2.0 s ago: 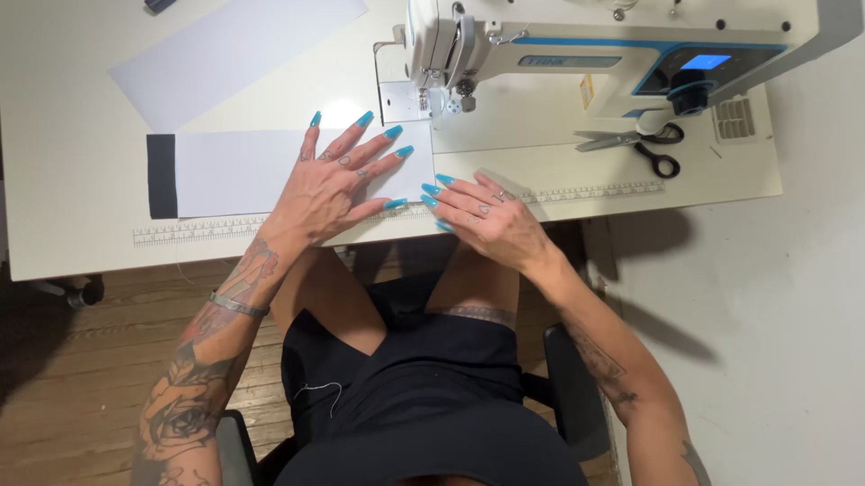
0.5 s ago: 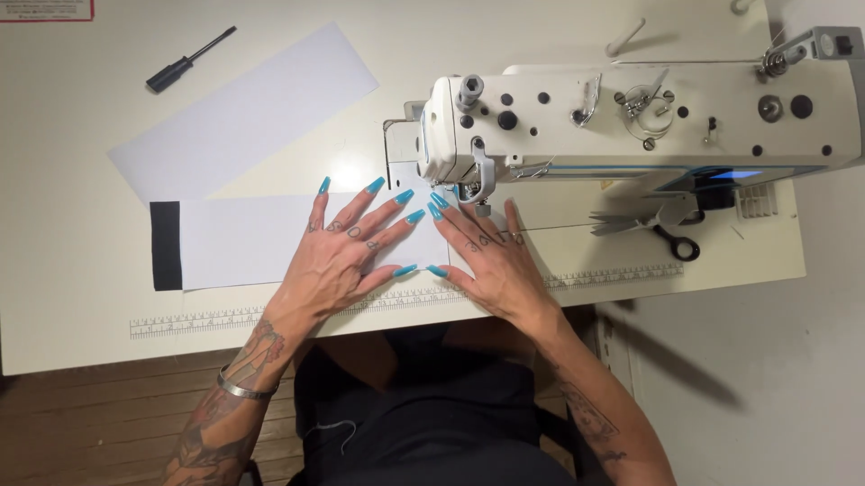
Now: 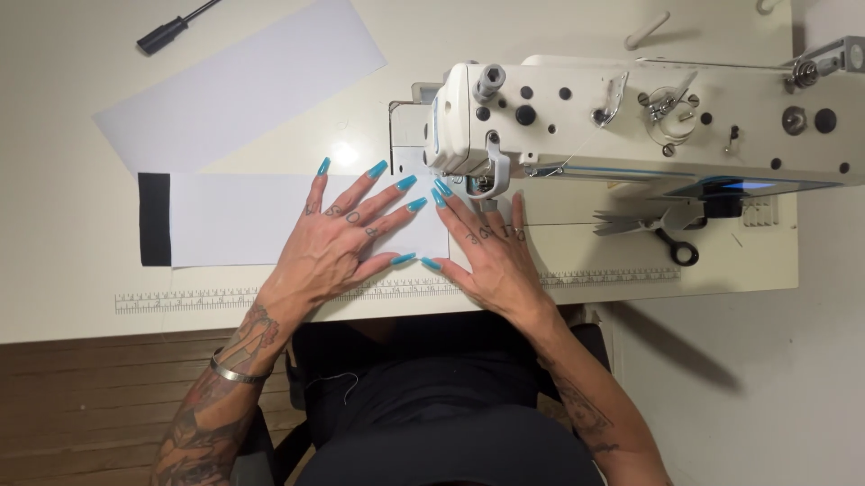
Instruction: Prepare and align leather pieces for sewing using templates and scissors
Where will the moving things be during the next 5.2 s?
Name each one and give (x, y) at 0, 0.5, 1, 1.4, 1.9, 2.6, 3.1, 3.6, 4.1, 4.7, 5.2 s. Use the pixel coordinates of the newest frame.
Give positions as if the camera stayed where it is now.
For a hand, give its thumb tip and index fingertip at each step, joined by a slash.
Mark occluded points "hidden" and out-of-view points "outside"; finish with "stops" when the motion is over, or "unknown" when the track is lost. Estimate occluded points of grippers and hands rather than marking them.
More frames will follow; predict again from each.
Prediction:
layered white and black leather strips: (291, 220) (294, 221) (294, 226) (295, 227) (296, 225) (295, 223) (294, 223) (292, 236) (288, 252) (292, 253) (293, 240)
left hand: (403, 256)/(418, 206) (404, 257)/(418, 205) (406, 261)/(418, 207) (404, 262)/(416, 209) (406, 263)/(418, 209) (409, 260)/(420, 207) (408, 261)/(420, 209) (421, 268)/(425, 214) (418, 281)/(425, 230) (413, 247)/(406, 201) (420, 249)/(428, 213)
right hand: (431, 262)/(439, 204) (432, 264)/(439, 206) (449, 273)/(453, 237) (453, 272)/(446, 239) (444, 288)/(434, 259) (439, 291)/(434, 258) (440, 291)/(435, 257) (432, 316)/(433, 268) (441, 315)/(436, 274) (592, 290)/(614, 275) (479, 253)/(467, 232)

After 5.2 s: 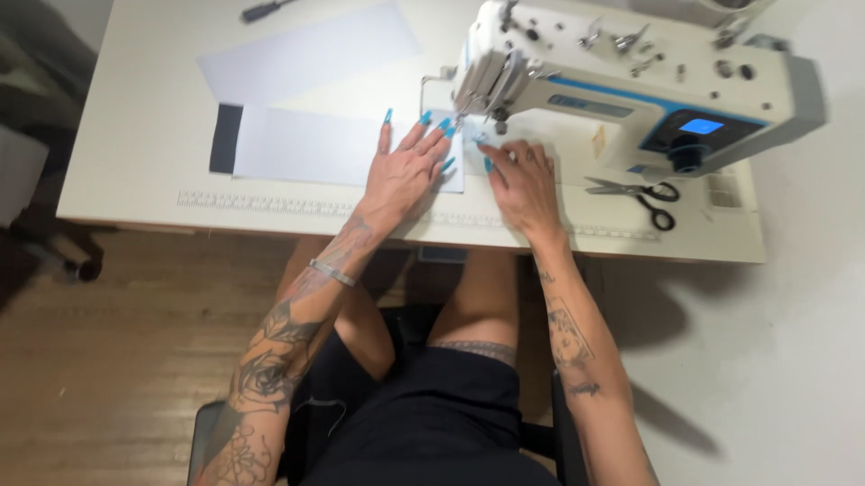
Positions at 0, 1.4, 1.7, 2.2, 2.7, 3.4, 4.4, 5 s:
layered white and black leather strips: (338, 147) (341, 136) (341, 140) (342, 139) (342, 138) (344, 138) (338, 118) (345, 116)
left hand: (441, 165)/(449, 140) (437, 161)/(445, 136) (433, 166)/(442, 144) (437, 173)/(447, 152) (445, 165)/(449, 133) (439, 174)/(446, 146) (427, 130)/(427, 99) (433, 116)/(431, 72)
right hand: (490, 169)/(482, 149) (483, 147)/(464, 132) (483, 152)/(464, 140) (479, 154)/(460, 142) (476, 159)/(455, 144) (481, 153)/(462, 139) (484, 158)/(459, 144) (502, 154)/(488, 133)

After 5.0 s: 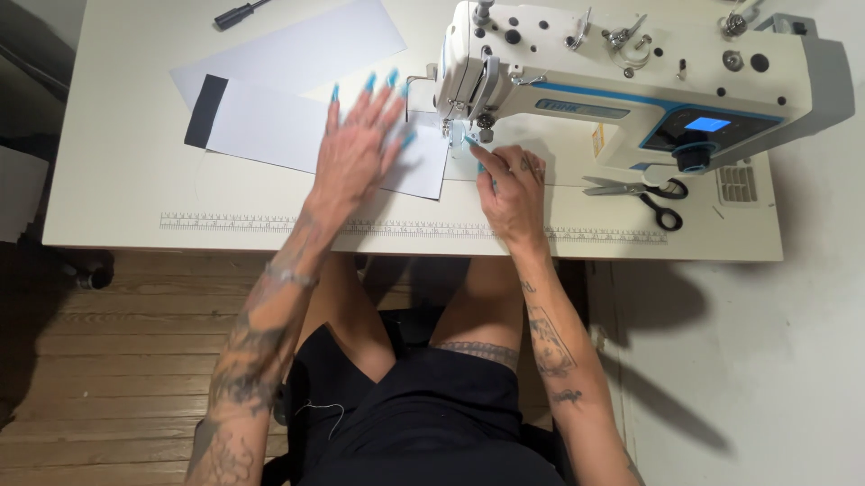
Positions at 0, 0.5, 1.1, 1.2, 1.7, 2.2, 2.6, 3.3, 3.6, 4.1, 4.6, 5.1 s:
layered white and black leather strips: (319, 136) (322, 157) (320, 158) (318, 155) (315, 156) (316, 172) (315, 173) (314, 165) (314, 164) (314, 156) (312, 131) (315, 121)
left hand: (413, 131)/(409, 83) (424, 184)/(417, 145) (434, 188)/(441, 153) (429, 186)/(439, 153) (424, 185)/(437, 152) (435, 207)/(442, 175) (427, 206)/(445, 177) (423, 197)/(441, 176) (423, 199)/(443, 176) (415, 180)/(431, 150) (412, 152)/(421, 123) (416, 139)/(424, 111)
right hand: (489, 166)/(472, 146) (444, 221)/(441, 194) (438, 240)/(439, 202) (438, 239)/(438, 201) (460, 226)/(451, 192) (520, 220)/(530, 193) (620, 207)/(642, 194) (622, 207)/(626, 194) (626, 209)/(632, 190) (619, 202)/(648, 187) stops

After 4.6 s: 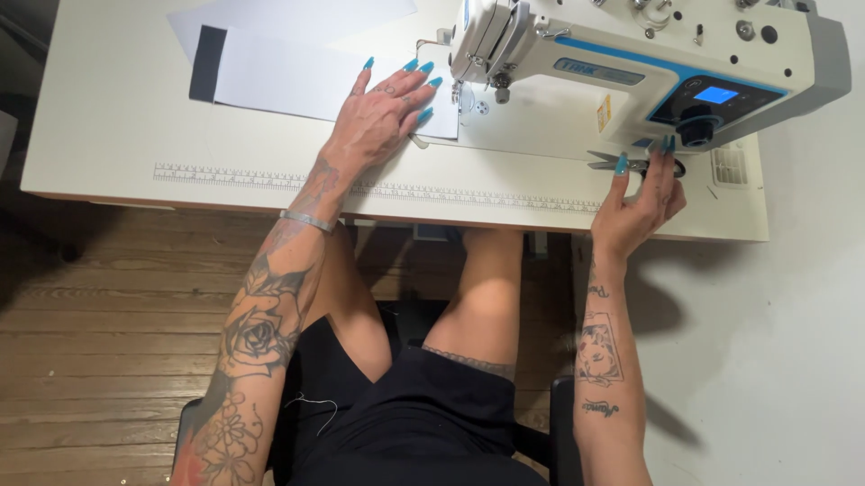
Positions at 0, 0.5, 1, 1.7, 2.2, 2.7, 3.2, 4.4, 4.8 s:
layered white and black leather strips: (326, 84) (328, 73) (330, 59) (331, 36) (333, 43) (330, 35) (323, 43) (495, 234) (465, 256)
left hand: (427, 112)/(436, 83) (432, 98)/(440, 71) (429, 83)/(437, 62) (435, 66)/(444, 39) (435, 68)/(445, 38) (436, 41)/outside (432, 41)/(418, 35) (478, 231)/(480, 240) (466, 263)/(465, 265)
right hand: (628, 166)/(656, 151) (631, 164)/(658, 148) (629, 162)/(658, 148) (634, 160)/(641, 152) (632, 158)/(661, 145) (628, 158)/(665, 140) (602, 154)/(623, 138) (604, 153)/(616, 143) (690, 170)/(698, 155)

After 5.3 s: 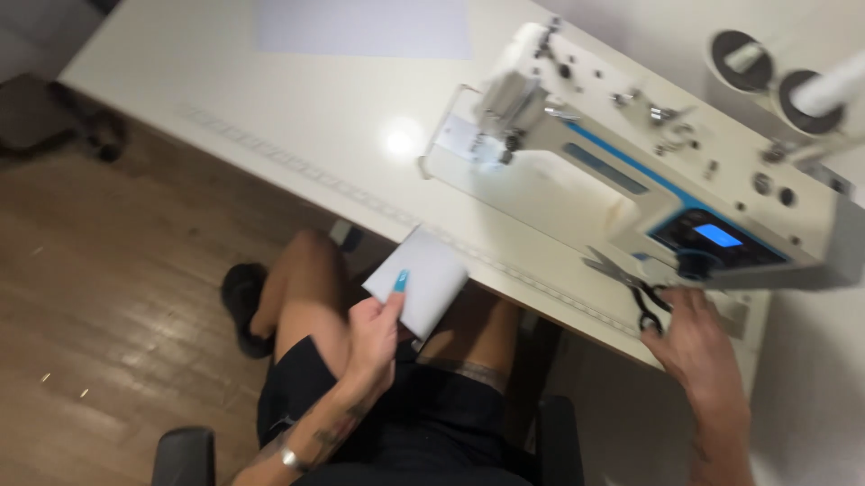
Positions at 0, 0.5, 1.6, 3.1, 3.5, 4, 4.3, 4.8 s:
layered white and black leather strips: (419, 283) (418, 272) (402, 246) (303, 258) (246, 280) (218, 273) (189, 243) (269, 181)
black-handled scissors: (637, 285) (635, 325) (460, 246) (579, 278) (584, 263) stops
left hand: (400, 288)/(409, 306) (395, 268)/(402, 293) (382, 227)/(389, 246) (272, 247)/(285, 247) (204, 274)/(210, 302) (162, 259)/(177, 280) (128, 228)/(133, 263) (257, 173)/(262, 172)
right hand: (654, 333)/(662, 295) (651, 365)/(649, 355) (459, 271)/(477, 269) (597, 313)/(601, 283) (629, 305)/(617, 270) (343, 168)/(400, 122) (350, 67)/(401, 36) (335, 179)/(361, 140)

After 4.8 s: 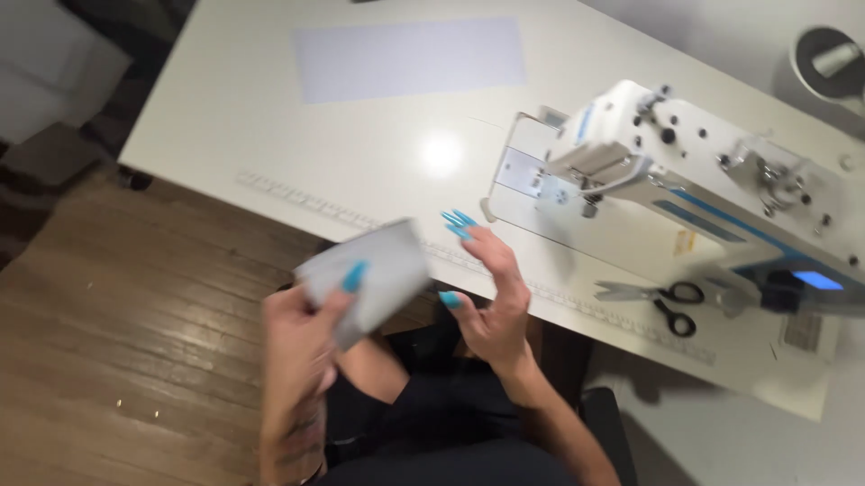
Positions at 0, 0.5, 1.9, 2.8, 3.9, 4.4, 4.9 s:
layered white and black leather strips: (368, 281) (446, 319) (456, 404) (469, 380) (412, 374) (484, 339) (437, 240)
left hand: (359, 278)/(357, 268) (420, 279)/(420, 290) (252, 286)/(294, 332) (310, 276)/(330, 262) (464, 374)/(409, 393) (392, 313)/(374, 302) (389, 172)/(421, 148)
right hand: (450, 294)/(466, 242) (493, 304)/(502, 305) (557, 388)/(541, 394) (528, 352)/(514, 360) (438, 432)/(446, 395) (669, 367)/(650, 354) (610, 286)/(628, 290)

